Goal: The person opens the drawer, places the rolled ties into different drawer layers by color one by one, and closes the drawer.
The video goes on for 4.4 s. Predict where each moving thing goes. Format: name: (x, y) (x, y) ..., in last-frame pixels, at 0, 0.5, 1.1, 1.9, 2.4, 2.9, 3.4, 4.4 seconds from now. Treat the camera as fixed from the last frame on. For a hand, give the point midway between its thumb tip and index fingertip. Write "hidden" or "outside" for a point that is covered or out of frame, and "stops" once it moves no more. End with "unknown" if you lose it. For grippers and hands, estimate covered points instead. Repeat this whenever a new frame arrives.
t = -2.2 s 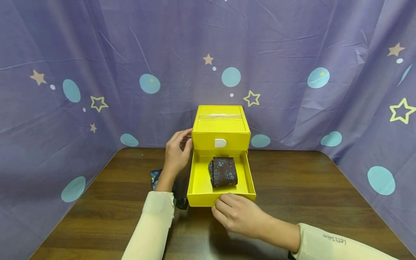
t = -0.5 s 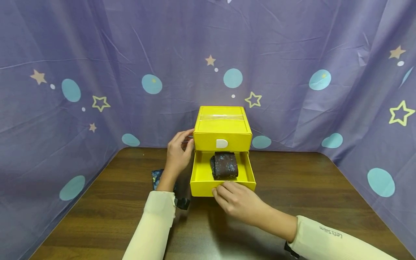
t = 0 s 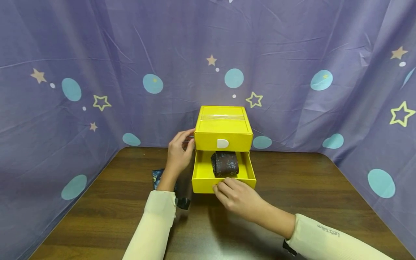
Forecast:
yellow drawer with metal ring pull: (224, 177) (224, 174) (224, 171) (223, 167) (223, 165) (223, 163) (223, 162) (222, 159)
rolled brown floral tie: (225, 164) (224, 162) (225, 160) (225, 158) (225, 156) (225, 154) hidden hidden
right hand: (213, 187) (213, 184) (212, 180) (211, 174) (212, 170) (212, 168) (212, 167) (213, 163)

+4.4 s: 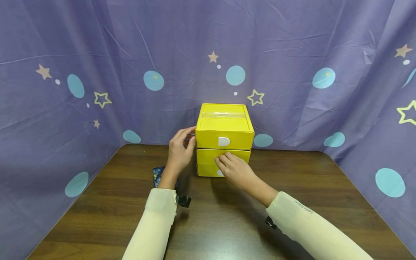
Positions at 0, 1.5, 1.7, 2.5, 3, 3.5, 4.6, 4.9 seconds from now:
left hand: (191, 132) (190, 132) (191, 132) (191, 132) (191, 132) (191, 132) (211, 146) (220, 165)
right hand: (214, 161) (215, 172) (215, 172) (223, 153) (238, 134) (248, 129) (247, 133) (248, 133)

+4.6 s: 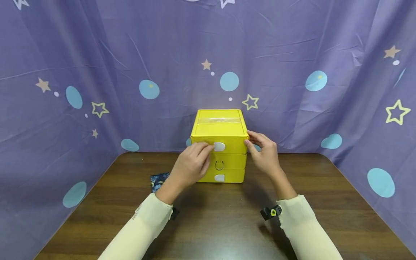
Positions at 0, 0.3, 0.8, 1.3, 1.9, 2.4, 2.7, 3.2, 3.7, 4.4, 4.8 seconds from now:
left hand: (206, 151) (215, 170) (218, 187) (216, 185) (219, 181) (219, 180) (219, 179) (219, 180) (220, 180) (220, 182) (220, 184)

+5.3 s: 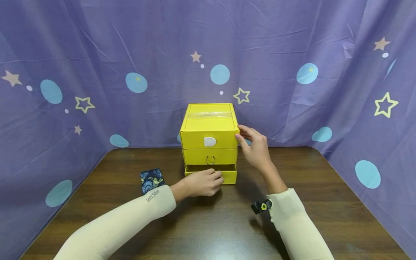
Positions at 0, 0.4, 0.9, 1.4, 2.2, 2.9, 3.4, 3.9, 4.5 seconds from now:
yellow drawer with white tab handle: (211, 175) (211, 175) (211, 177) (211, 179) (211, 181) (211, 183) (211, 185) stops
left hand: (212, 183) (213, 185) (213, 188) (213, 193) (213, 197) (214, 202) (214, 205) (213, 208) (213, 212)

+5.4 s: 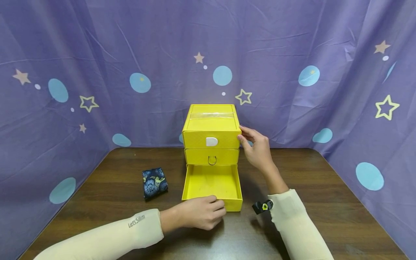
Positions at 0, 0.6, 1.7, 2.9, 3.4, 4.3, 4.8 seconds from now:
left hand: (214, 215) (213, 218) (210, 208) (163, 180) (157, 182) (155, 176) (158, 167)

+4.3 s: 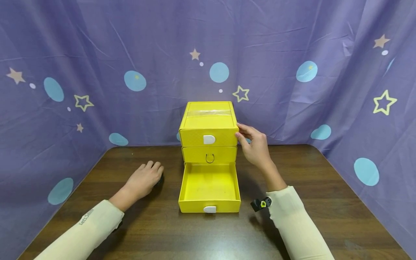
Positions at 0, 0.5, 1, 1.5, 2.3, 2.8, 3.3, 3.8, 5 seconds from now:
rolled blue patterned tie: hidden hidden hidden hidden (197, 180) (203, 181) (208, 182) (210, 181) (212, 183)
left hand: (152, 175) (154, 167) (160, 163) (170, 166) (196, 171) (203, 173) (208, 177) (208, 178) (211, 183)

